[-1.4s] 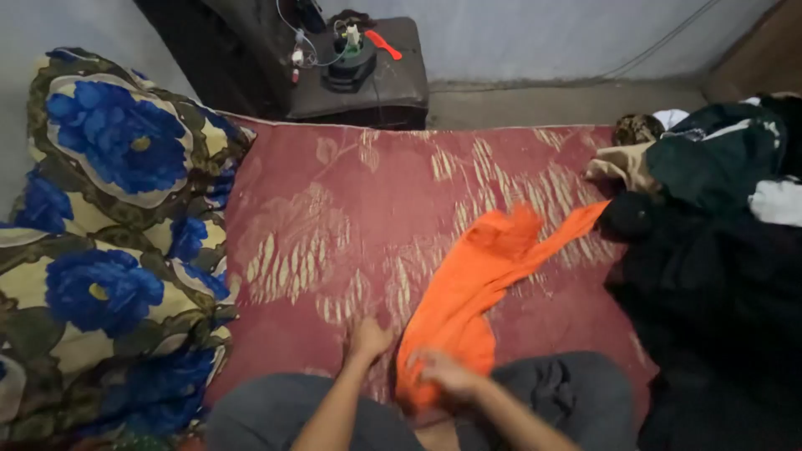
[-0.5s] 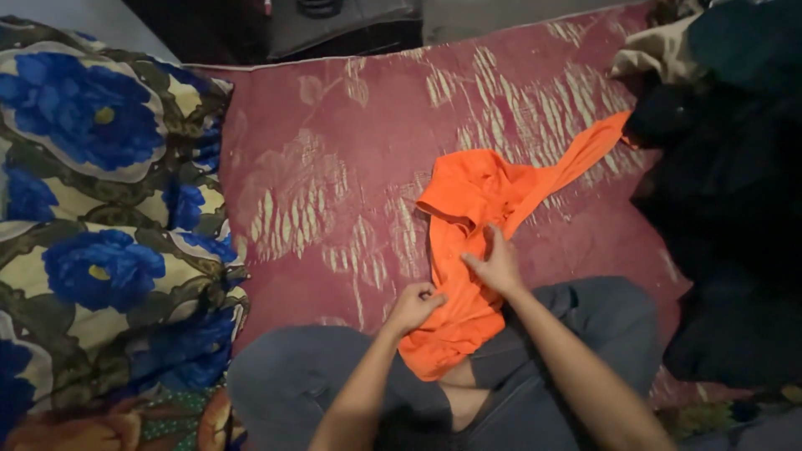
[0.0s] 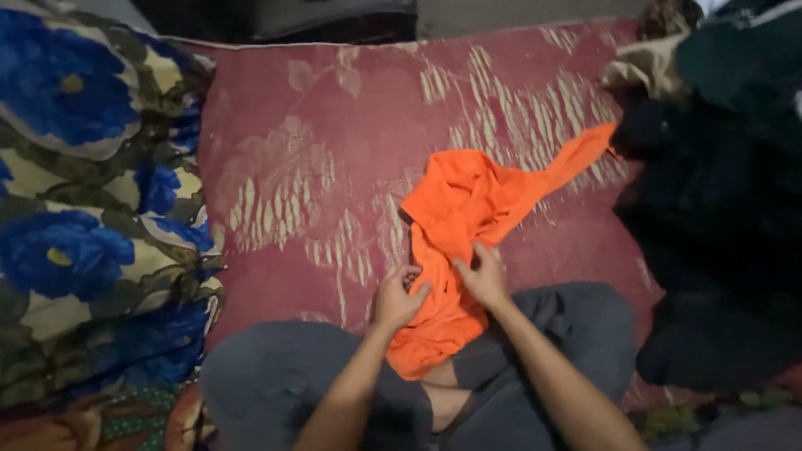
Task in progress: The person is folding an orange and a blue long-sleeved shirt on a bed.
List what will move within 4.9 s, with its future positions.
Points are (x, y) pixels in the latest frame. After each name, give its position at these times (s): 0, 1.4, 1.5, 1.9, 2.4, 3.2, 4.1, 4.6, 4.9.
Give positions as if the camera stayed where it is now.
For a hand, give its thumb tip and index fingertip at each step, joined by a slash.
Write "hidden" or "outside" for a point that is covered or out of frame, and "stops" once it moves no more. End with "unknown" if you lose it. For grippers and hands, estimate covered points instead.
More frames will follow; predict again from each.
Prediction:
orange long-sleeved shirt: (451, 248) (388, 271) (367, 279) (382, 253) (386, 273) (435, 279) (428, 269) (434, 270) (445, 279)
left hand: (430, 285)/(417, 271) (183, 43)/outside (165, 109)/outside outside outside/(234, 1) (422, 256)/(427, 256) (387, 257)/(393, 246) (419, 279)/(419, 281) (425, 275)/(416, 284)
right hand: (456, 262)/(473, 244) (646, 100)/outside (708, 110)/outside outside outside (466, 239)/(459, 193) (498, 250)/(498, 236) (497, 251)/(480, 235) (503, 269)/(487, 241)

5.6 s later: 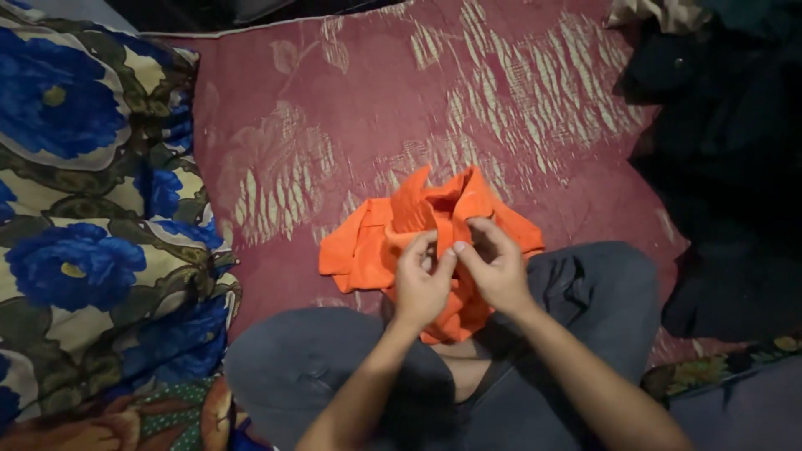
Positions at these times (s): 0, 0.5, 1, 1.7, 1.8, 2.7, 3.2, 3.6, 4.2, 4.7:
left hand: (450, 250)/(446, 235) (442, 266)/(443, 259) (436, 259)/(430, 251) (438, 263)/(430, 247) (439, 262)/(431, 247) (448, 269)/(437, 253) (441, 262)/(436, 253) (440, 261)/(427, 256) stops
right hand: (459, 247)/(464, 227) (451, 262)/(452, 261) (466, 255)/(470, 259) (450, 269)/(457, 268) (451, 268)/(457, 267) (451, 269)/(458, 269) (448, 269)/(452, 264) stops

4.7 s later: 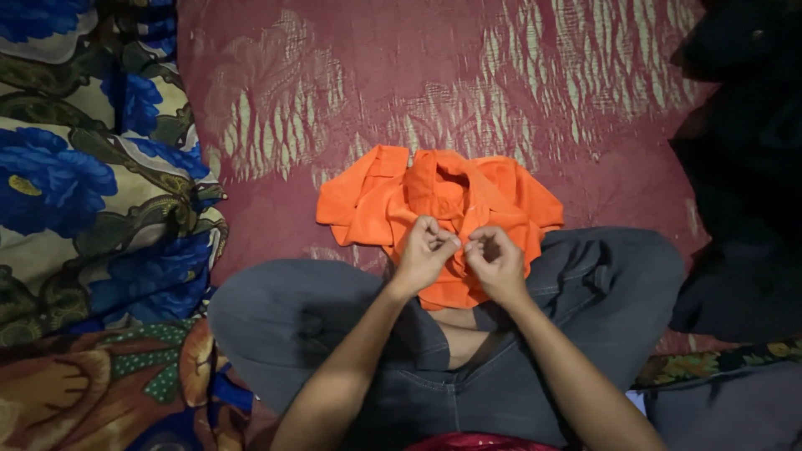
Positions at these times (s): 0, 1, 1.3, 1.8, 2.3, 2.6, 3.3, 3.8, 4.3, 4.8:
orange long-sleeved shirt: (451, 215) (452, 214) (451, 217) (451, 217) (454, 215) (452, 216) (452, 231) (470, 236) (481, 236) (483, 237)
left hand: (454, 241)/(438, 233) (460, 238)/(446, 230) (455, 238)/(440, 227) (457, 241)/(445, 232) (459, 241)/(447, 230) (460, 244)/(450, 229) (415, 188)/(411, 195) (400, 171)/(427, 165) (405, 197)/(424, 163) (390, 174)/(406, 145)
right hand: (468, 245)/(473, 238) (469, 244)/(474, 239) (466, 248)/(471, 243) (470, 244)/(468, 245) (474, 242)/(464, 236) (475, 241)/(476, 243) (483, 194)/(488, 183) (596, 160)/(599, 140) (612, 147)/(606, 148) (628, 140)/(623, 140)

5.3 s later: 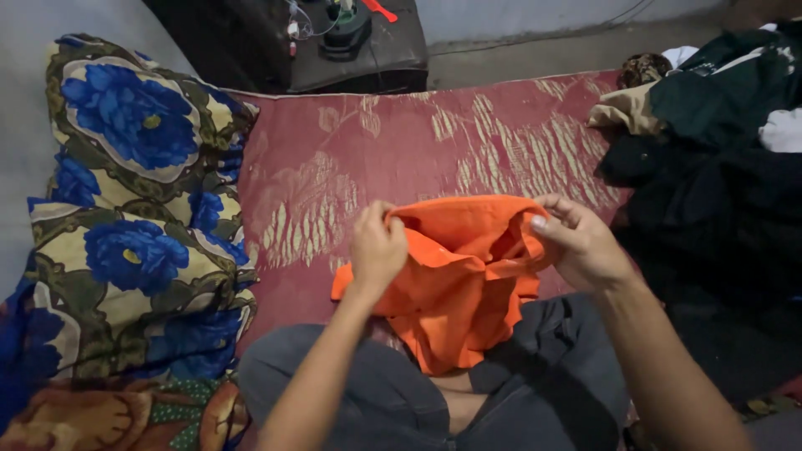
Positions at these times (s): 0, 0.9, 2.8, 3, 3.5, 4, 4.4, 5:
orange long-sleeved shirt: (461, 278) (442, 283) outside (428, 70) (422, 194) (415, 201) (422, 187) (420, 219)
right hand: (539, 220)/(532, 206) (455, 316)/(448, 283) outside (621, 133)/(622, 124) (538, 285)/(538, 278) (486, 311)/(482, 291) (505, 270)/(498, 257) (513, 324)/(506, 318)

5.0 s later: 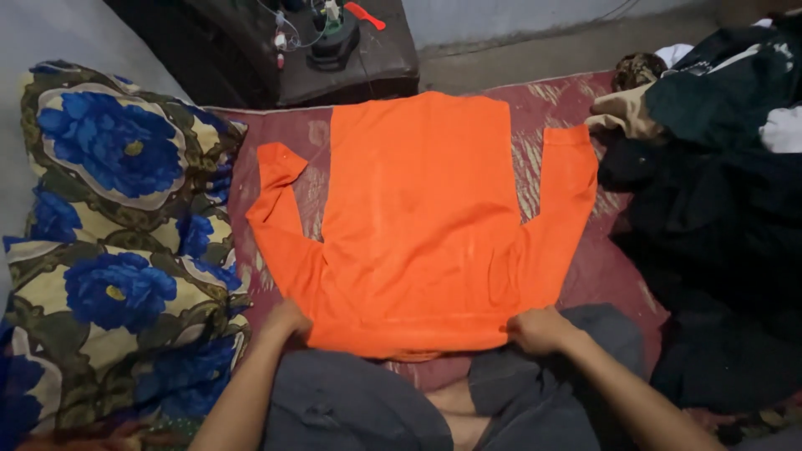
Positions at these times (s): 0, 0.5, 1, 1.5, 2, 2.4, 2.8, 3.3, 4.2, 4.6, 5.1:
orange long-sleeved shirt: (420, 228) (413, 233) (410, 231) (409, 228) (411, 230) (420, 230) (414, 232) (413, 224) (417, 248) (414, 245) (410, 251)
left hand: (304, 320)/(294, 313) (288, 300)/(269, 304) (495, 344)/(494, 315) (496, 349)/(499, 319) (485, 342)/(498, 317) (488, 328)/(494, 321) (513, 333)/(504, 306) (530, 341)/(500, 299) (381, 299)/(375, 291) (361, 293)/(351, 284) (309, 354)/(299, 345)
right hand: (518, 331)/(511, 325) (551, 265)/(562, 274) (572, 218)/(578, 221) (597, 202)/(580, 194) (685, 168)/(693, 162) outside/(793, 184) (770, 196)/(772, 187) (467, 103)/(500, 65) (474, 207)/(483, 198) (492, 193)/(498, 189) (439, 220)/(450, 201)

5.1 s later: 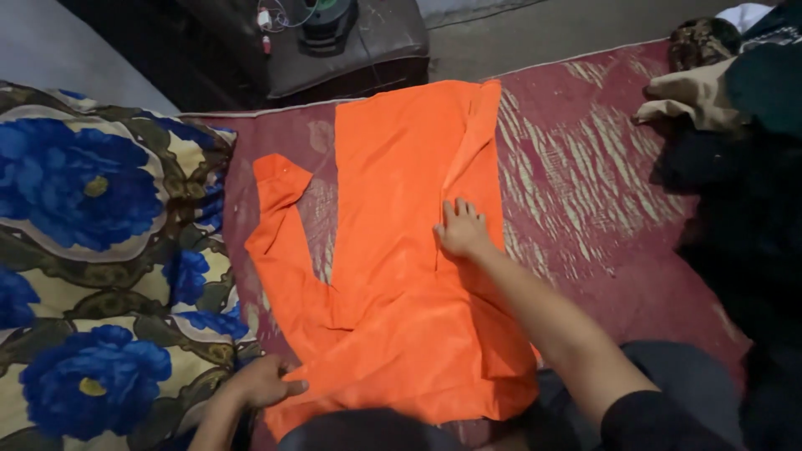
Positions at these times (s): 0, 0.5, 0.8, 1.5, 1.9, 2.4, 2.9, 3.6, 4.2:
orange long-sleeved shirt: (407, 263) (407, 248) (413, 230) (417, 230) (411, 238) (398, 237) (399, 258) (394, 267) (391, 248)
left hand: (303, 389)/(293, 376) (416, 197)/(416, 193) (456, 128)/(447, 132) (420, 113)/(406, 93) (405, 248)/(388, 241) (302, 347)/(286, 320) (270, 330)/(252, 343) (304, 297)/(324, 284) (361, 267)/(362, 243)
right hand: (437, 225)/(448, 202) (442, 264)/(445, 232) (439, 269)/(445, 234) (429, 282)/(433, 247) (431, 291)/(433, 255) (460, 368)/(452, 325) (465, 401)/(458, 357) (355, 342)/(337, 311) (416, 218)/(410, 204)

